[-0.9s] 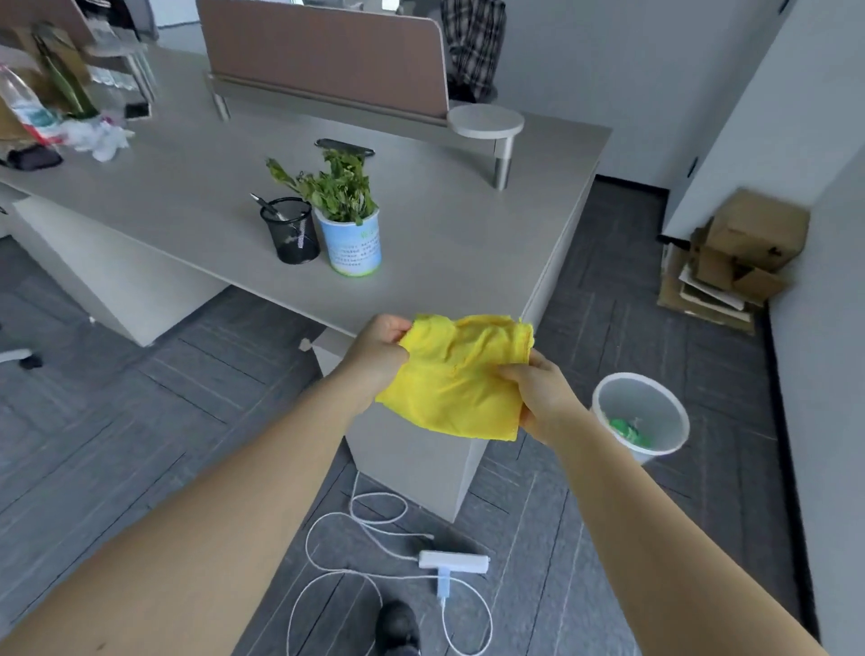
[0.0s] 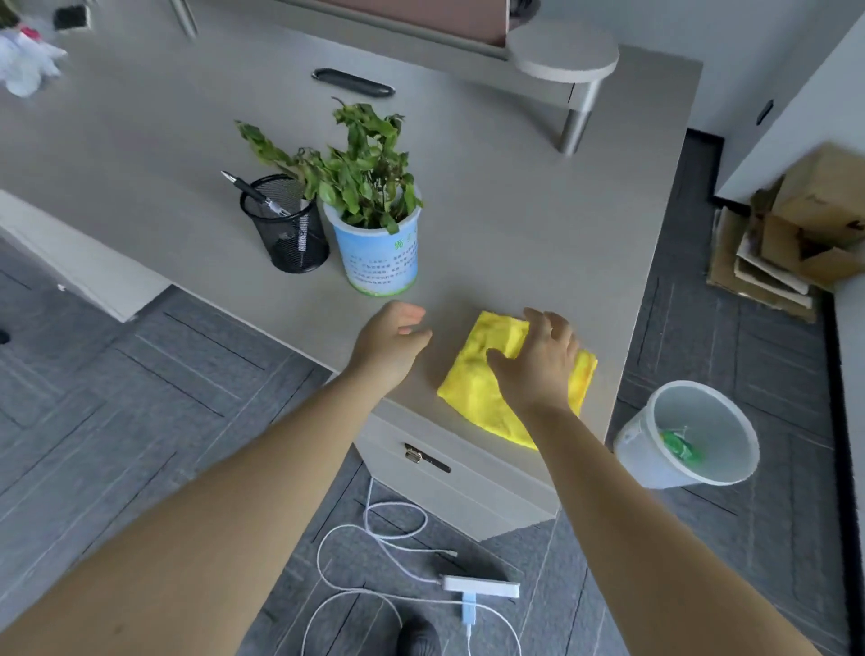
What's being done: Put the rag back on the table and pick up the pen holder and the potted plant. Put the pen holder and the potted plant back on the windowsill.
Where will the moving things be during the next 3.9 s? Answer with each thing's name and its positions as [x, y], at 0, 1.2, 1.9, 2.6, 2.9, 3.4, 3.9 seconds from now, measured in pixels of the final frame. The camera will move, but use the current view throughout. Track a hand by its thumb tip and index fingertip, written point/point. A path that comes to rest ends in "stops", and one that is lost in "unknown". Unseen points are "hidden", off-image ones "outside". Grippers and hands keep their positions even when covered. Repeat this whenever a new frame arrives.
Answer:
black mesh pen holder: [288, 225] [288, 217] [341, 235] hidden hidden hidden hidden
potted plant in blue and white pot: [374, 227] [366, 219] [479, 244] hidden hidden hidden hidden
left hand: [425, 333]/[422, 314] [312, 247]/[308, 217] [371, 267]/[371, 220] unknown
right hand: [492, 348]/[526, 307] [334, 247]/[403, 222] [423, 276]/[530, 259] unknown

